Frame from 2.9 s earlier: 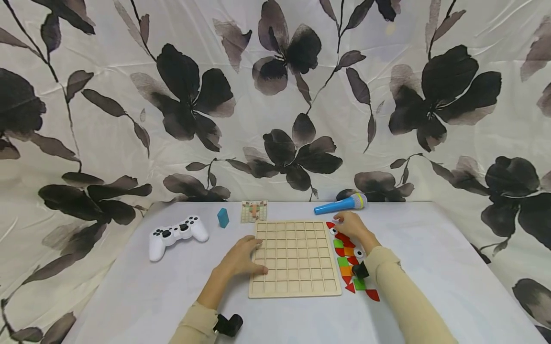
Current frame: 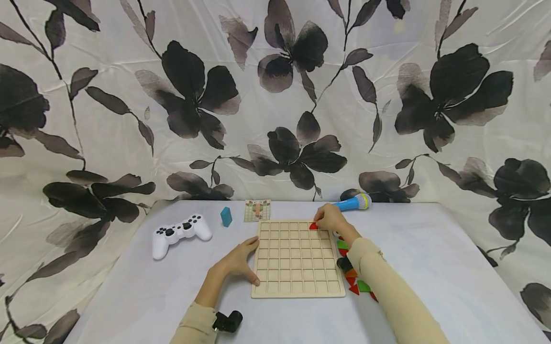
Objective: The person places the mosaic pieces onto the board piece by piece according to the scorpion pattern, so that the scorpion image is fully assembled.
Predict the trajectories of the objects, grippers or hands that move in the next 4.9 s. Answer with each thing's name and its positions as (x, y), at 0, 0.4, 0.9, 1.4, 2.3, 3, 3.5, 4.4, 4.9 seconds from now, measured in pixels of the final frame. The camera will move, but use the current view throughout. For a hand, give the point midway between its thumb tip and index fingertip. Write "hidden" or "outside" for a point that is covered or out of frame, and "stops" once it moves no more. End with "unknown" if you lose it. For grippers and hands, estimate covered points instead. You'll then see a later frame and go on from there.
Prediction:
red quarter-circle mosaic tile: (351, 243) (351, 243) (351, 243) (350, 243) (335, 226) (325, 232) stops
right hand: (309, 221) (337, 219) (339, 233) (336, 239) (324, 228) (316, 229) (314, 230) (343, 234) (332, 243)

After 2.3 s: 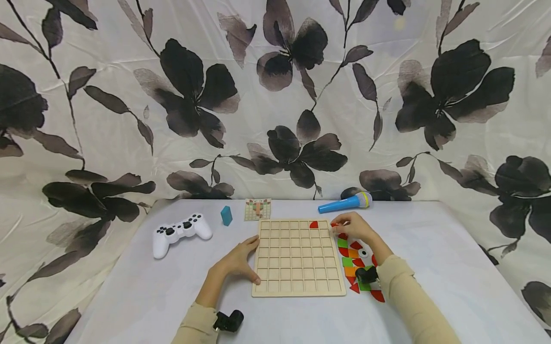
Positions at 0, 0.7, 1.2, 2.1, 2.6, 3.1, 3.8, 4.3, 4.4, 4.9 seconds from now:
red quarter-circle mosaic tile: (335, 225) (325, 231) stops
green square mosaic tile: (343, 243) (343, 243) (343, 243) (343, 243) (342, 244) (340, 240) (314, 230) stops
right hand: (324, 226) (316, 228) (315, 229) (344, 232) (333, 242) (332, 237) (308, 226) (307, 228) (307, 230) (314, 226)

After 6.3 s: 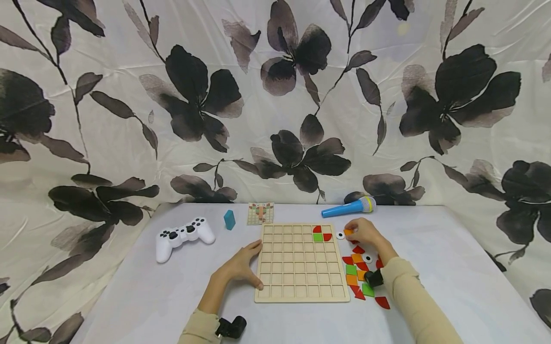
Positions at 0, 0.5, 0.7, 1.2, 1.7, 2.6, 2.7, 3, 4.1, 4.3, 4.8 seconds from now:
orange square mosaic tile: (349, 232) (349, 232) (349, 232) (349, 232) (349, 231) (307, 234) (307, 234) (308, 236) (307, 236) (304, 233) (298, 237)
right hand: (337, 233) (342, 230) (344, 230) (340, 232) (340, 229) (300, 229) (301, 229) (300, 232) (299, 234) (296, 229) (290, 235)

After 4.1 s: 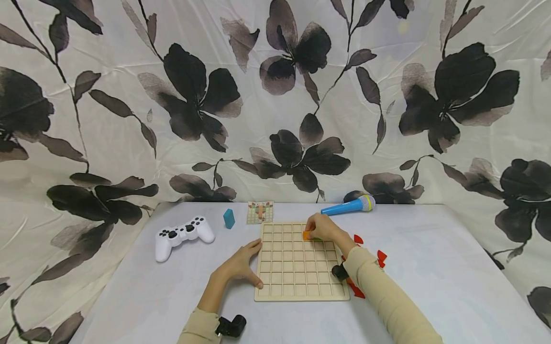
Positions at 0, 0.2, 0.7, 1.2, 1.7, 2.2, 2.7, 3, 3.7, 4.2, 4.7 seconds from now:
red quarter-circle mosaic tile: (358, 240) (358, 240) (358, 240) (357, 238) (356, 236) (354, 235) (320, 230) (310, 234) (306, 237) stops
right hand: (299, 233) (296, 229) (289, 234) (312, 226) (345, 237) (343, 237) (311, 225) (301, 229) (296, 236) (296, 236) (322, 229)

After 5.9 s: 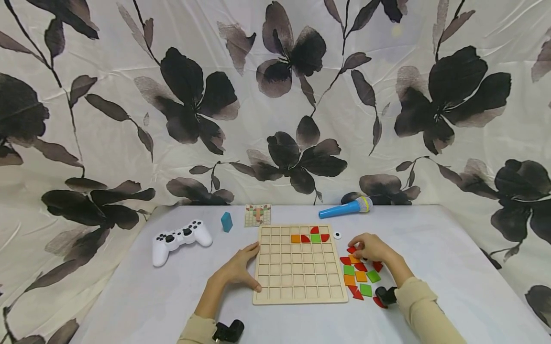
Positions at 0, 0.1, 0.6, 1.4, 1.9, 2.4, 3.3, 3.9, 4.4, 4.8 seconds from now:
red quarter-circle mosaic tile: (352, 249) (352, 249) (353, 250) (353, 248) (340, 235) (299, 233) (285, 239) stops
right hand: (341, 250) (341, 250) (344, 251) (344, 249) (329, 237) (290, 228) (278, 236) (308, 226) (347, 240) (358, 256)

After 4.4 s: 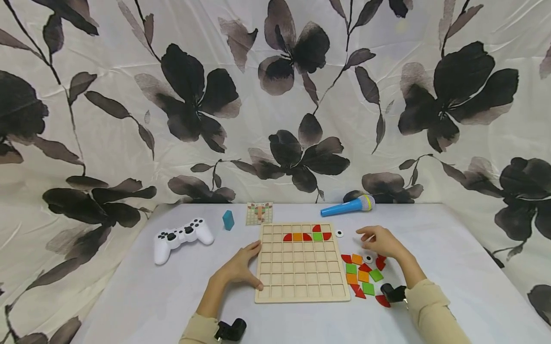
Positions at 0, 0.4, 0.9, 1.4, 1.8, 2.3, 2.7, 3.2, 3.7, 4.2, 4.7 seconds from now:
green square mosaic tile: (376, 275) (376, 275) (376, 275) (376, 276) (371, 257) (314, 230) (285, 230) (277, 233) (276, 238) stops
right hand: (349, 239) (361, 255) (365, 272) (366, 275) (359, 256) (306, 226) (277, 225) (269, 229) (269, 238) (301, 232) (357, 242)

